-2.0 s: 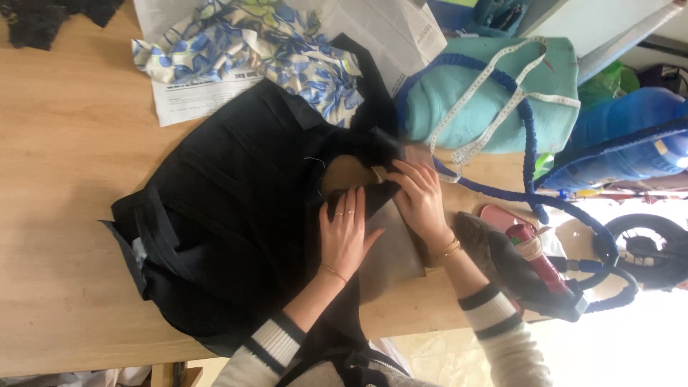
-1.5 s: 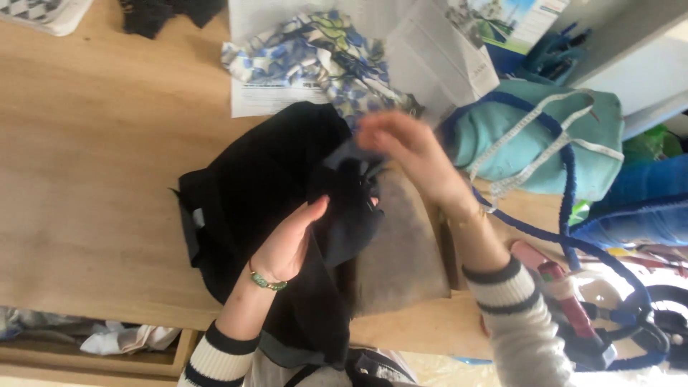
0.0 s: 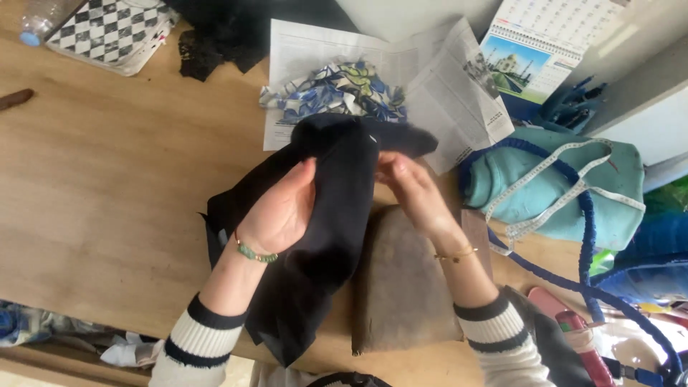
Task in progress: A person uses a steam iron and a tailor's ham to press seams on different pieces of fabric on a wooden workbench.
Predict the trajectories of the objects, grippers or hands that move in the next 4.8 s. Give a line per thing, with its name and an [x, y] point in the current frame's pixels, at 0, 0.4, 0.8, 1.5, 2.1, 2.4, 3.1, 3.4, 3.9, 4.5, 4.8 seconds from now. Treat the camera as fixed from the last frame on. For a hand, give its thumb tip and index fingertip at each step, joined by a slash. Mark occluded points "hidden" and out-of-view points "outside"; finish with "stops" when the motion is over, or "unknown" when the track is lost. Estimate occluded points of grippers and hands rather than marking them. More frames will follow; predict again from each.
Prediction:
black garment: [312, 220] [294, 238] [287, 214] [308, 229] [308, 228] [310, 238] [312, 246] [309, 251] [309, 259] [325, 240] [329, 243]
left hand: [313, 156]/[349, 153] [292, 181]/[314, 177] [240, 137]/[278, 135] [280, 131]/[305, 133] [296, 125]/[316, 144] [318, 137]/[333, 154] [321, 178]/[335, 169] [314, 182]/[329, 171] [323, 228]/[338, 224] [323, 277]/[342, 254] [335, 288]/[349, 269]
right hand: [397, 158]/[369, 154] [369, 178]/[349, 182] [370, 219]/[364, 211] [405, 212]/[393, 209] [397, 220]/[385, 226] [385, 244]/[385, 243] [378, 212]/[369, 221] [356, 218]/[359, 221] [404, 185]/[354, 203] [450, 170]/[382, 181] [455, 170]/[393, 188]

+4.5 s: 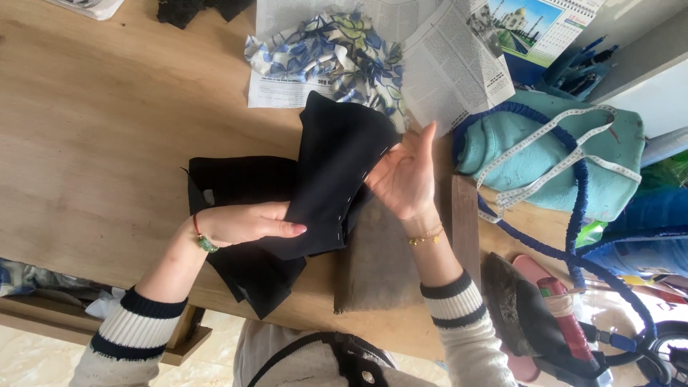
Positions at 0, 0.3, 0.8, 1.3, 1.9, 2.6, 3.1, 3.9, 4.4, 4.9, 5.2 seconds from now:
black garment: [306, 193] [311, 198] [316, 197] [310, 197] [308, 194] [335, 198] [334, 203] [317, 214] [297, 205] [298, 202] [311, 194]
left hand: [304, 231]/[326, 211] [318, 243]/[334, 227] [352, 233]/[363, 217] [360, 230]/[371, 219] [362, 233]/[379, 220] [398, 245]/[422, 239] [402, 255]/[421, 244] [290, 242]/[280, 221] [283, 281]/[284, 277] [324, 261]/[301, 254] [309, 217]/[294, 204]
right hand: [441, 121]/[368, 131] [446, 122]/[379, 138] [460, 129]/[392, 147] [457, 134]/[385, 139] [453, 138]/[384, 145] [449, 118]/[391, 152] [445, 123]/[378, 154] [456, 148]/[448, 171] [315, 239]/[297, 230] [339, 180]/[333, 173] [377, 176]/[369, 171]

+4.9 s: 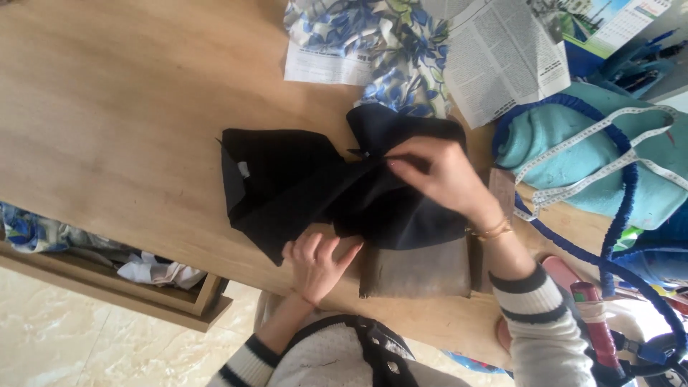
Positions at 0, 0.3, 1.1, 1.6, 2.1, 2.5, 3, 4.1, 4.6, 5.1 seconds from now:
black garment: [339, 185] [354, 178] [380, 155] [384, 151] [382, 154] [384, 157] [377, 163] [382, 165] [377, 166] [376, 167]
left hand: [355, 246]/[334, 237] [344, 200]/[332, 186] [421, 24]/[435, 5] [394, 169]/[390, 149] [415, 166]/[405, 163] [411, 162]/[406, 161] [415, 154]/[405, 149] [345, 223]/[360, 222] [352, 244]/[365, 245] [357, 231]/[357, 229]
right hand: [389, 166]/[383, 158] [432, 165]/[423, 159] [442, 181]/[414, 167] [443, 143]/[425, 143] [419, 171]/[417, 144] [418, 161]/[420, 147] [420, 166]/[407, 156] [473, 130]/[443, 149] [451, 162]/[437, 167] [447, 169]/[431, 174]

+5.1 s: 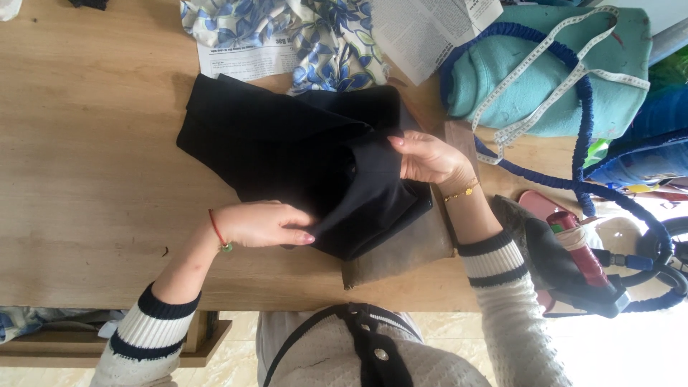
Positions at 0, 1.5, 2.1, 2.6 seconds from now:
left hand: [313, 235]/[317, 229] [289, 167]/[309, 173] [291, 148]/[317, 139] [350, 205]/[357, 188]
right hand: [391, 142]/[377, 152] [392, 223]/[374, 217] [410, 223]/[393, 218] [400, 205]/[383, 197]

